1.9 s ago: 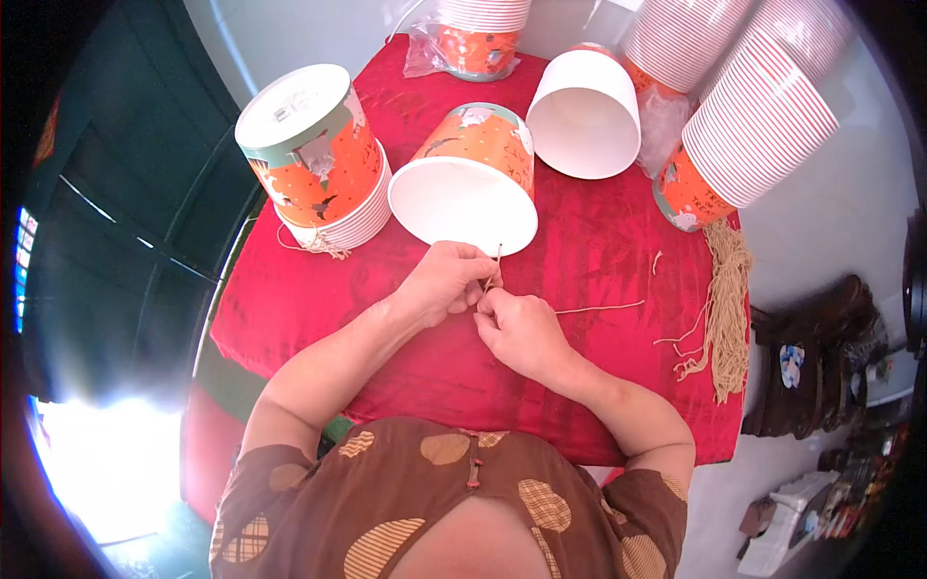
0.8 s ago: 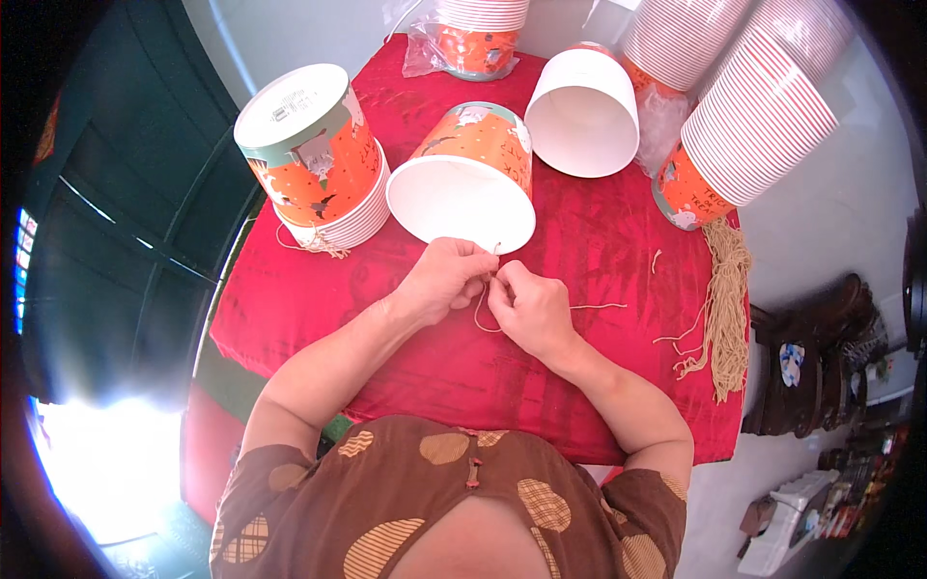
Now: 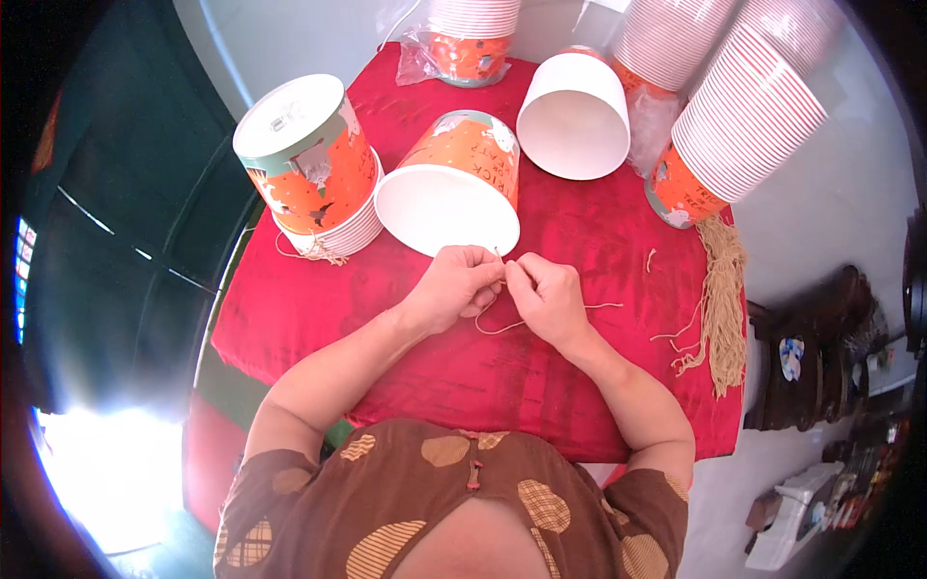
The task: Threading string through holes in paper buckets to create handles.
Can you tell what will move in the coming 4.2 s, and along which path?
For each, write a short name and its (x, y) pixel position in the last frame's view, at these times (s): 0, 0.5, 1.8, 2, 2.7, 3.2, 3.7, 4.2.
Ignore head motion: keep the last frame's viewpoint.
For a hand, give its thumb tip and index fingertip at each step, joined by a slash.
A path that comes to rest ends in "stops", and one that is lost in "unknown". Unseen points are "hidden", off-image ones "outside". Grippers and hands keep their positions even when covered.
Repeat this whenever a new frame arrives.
left hand: (502, 265)/(500, 275) (510, 277)/(511, 285) (496, 281)/(496, 282) (499, 286)/(495, 286) stops
right hand: (512, 265)/(521, 280) (535, 287)/(525, 284) (527, 285)/(528, 292) (528, 288)/(521, 297) (516, 290)/(508, 301) (512, 288)/(501, 301) (515, 284)/(510, 298) (508, 292)/(503, 306)

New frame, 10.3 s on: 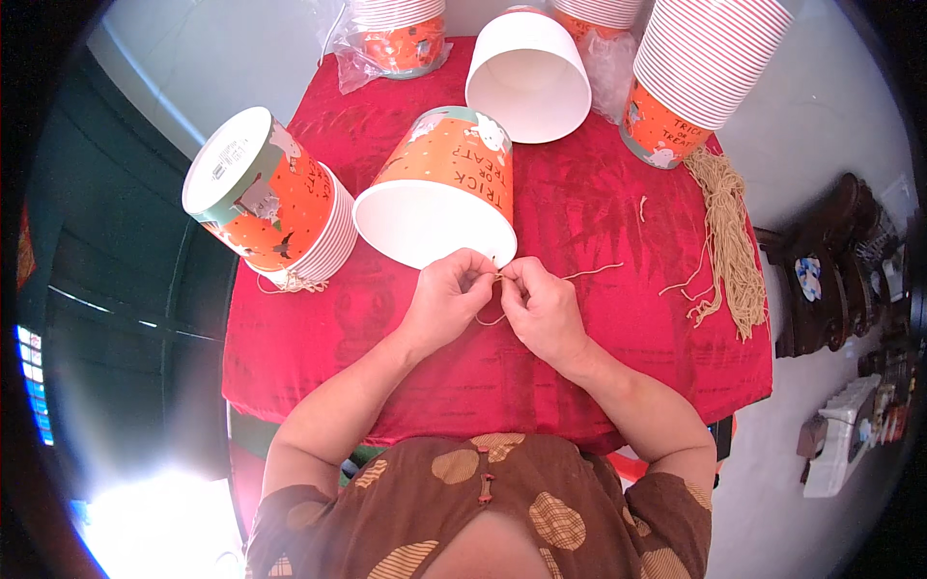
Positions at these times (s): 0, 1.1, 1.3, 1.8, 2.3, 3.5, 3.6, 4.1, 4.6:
left hand: (487, 279)/(490, 274) (491, 269)/(495, 273) (495, 273)/(498, 275) (491, 281)/(493, 290) (497, 285)/(508, 285) (503, 286)/(519, 268) stops
right hand: (505, 282)/(513, 275) (507, 277)/(502, 276) (504, 279)/(500, 280) (517, 282)/(518, 290) (521, 287)/(523, 292) (516, 284)/(517, 289) (516, 285)/(517, 290) stops

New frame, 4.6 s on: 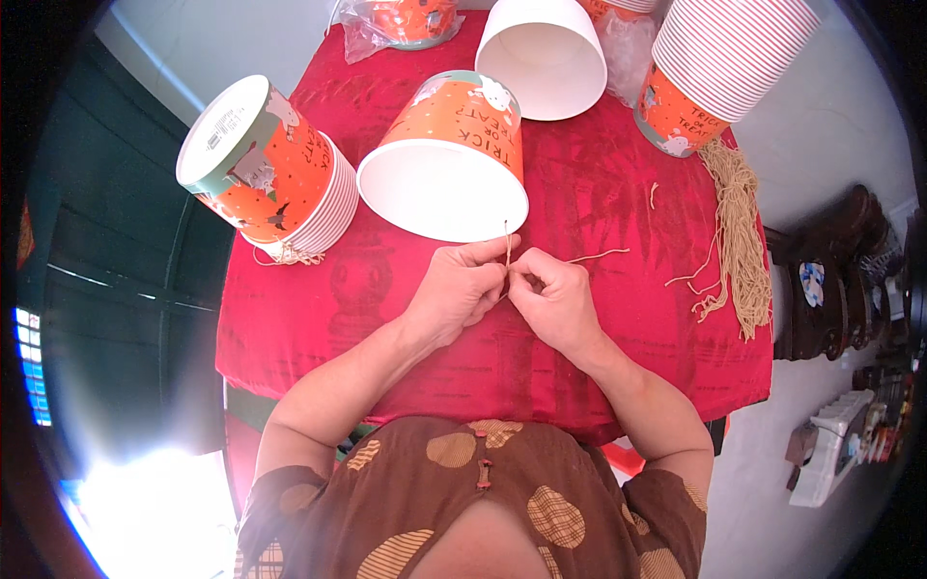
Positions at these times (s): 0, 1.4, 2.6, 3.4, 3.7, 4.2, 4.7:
left hand: (504, 270)/(519, 242) (501, 242)/(509, 262) (500, 271)/(502, 279) (506, 256)/(506, 266) (507, 252)/(506, 257) (504, 242)/(504, 251) (508, 273)/(507, 280)
right hand: (518, 275)/(517, 278) (508, 235)/(506, 245) (518, 240)/(513, 256) (512, 268)/(514, 264) (516, 265)/(520, 264) (514, 264)/(521, 268) (531, 244)/(531, 259)

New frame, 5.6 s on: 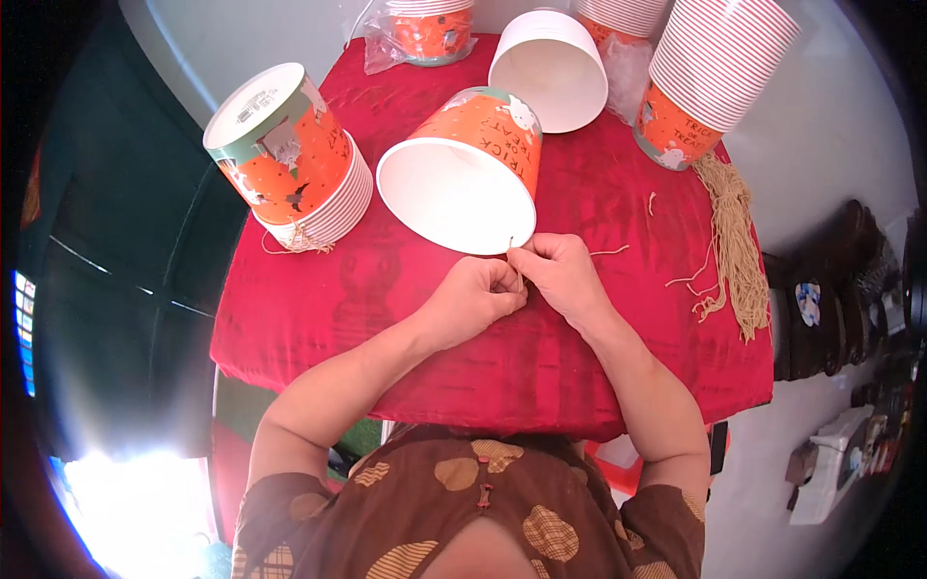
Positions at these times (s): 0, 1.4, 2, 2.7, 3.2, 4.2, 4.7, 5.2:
orange Halloween paper bucket: (465, 171) (475, 171) (483, 189) (479, 171) (494, 155) stops
piece of tan twine: (521, 278) (546, 270) (564, 262) (600, 203) (606, 189) (602, 209) (589, 178) (596, 172)
left hand: (519, 302)/(518, 303) (522, 291)/(514, 290) (408, 202)/(398, 190) (438, 103)/(430, 87) (548, 191)/(553, 175) (549, 175)/(554, 166) (540, 186)/(531, 191) (539, 190)/(532, 190)
right hand: (514, 252)/(515, 266) (557, 221)/(557, 224) (581, 204)/(577, 212) (600, 197)/(598, 214) (595, 131)/(584, 147) (575, 116)/(569, 143) (590, 103)/(588, 124) (604, 97)/(601, 120)

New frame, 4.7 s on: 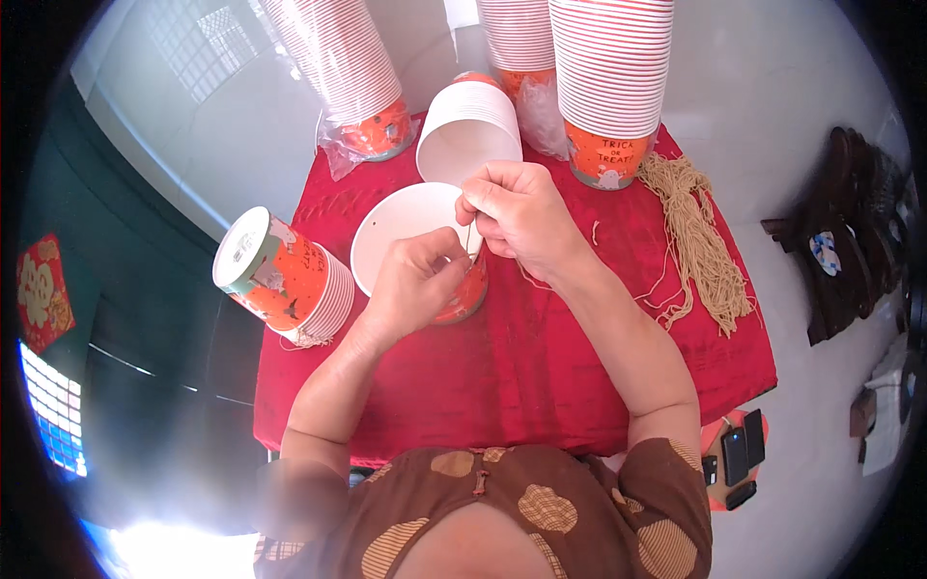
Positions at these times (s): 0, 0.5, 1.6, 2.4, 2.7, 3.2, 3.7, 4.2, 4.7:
orange Halloween paper bucket: (419, 249) (419, 249) (419, 249) (419, 249) (419, 249) (442, 246) (413, 239) (428, 239) (444, 248)
piece of tan twine: (492, 246) (496, 239) (510, 264) (505, 266) (485, 228) (490, 283) (454, 277) (460, 291) (508, 255)
left hand: (461, 263)/(456, 268) (461, 266)/(455, 268) (466, 262)/(459, 262) (472, 259)/(466, 253) (396, 231)/(424, 208) (416, 195)/(408, 190) (359, 262)/(359, 265) (403, 286)/(408, 276) (431, 290)/(477, 336)
right hand: (464, 187)/(464, 209) (472, 179)/(472, 202) (460, 197)/(464, 218) (460, 201)/(465, 230) (486, 198)/(486, 220) (486, 281)/(493, 281) (470, 286)/(475, 283) (484, 314)/(493, 321) (523, 256)/(521, 272)

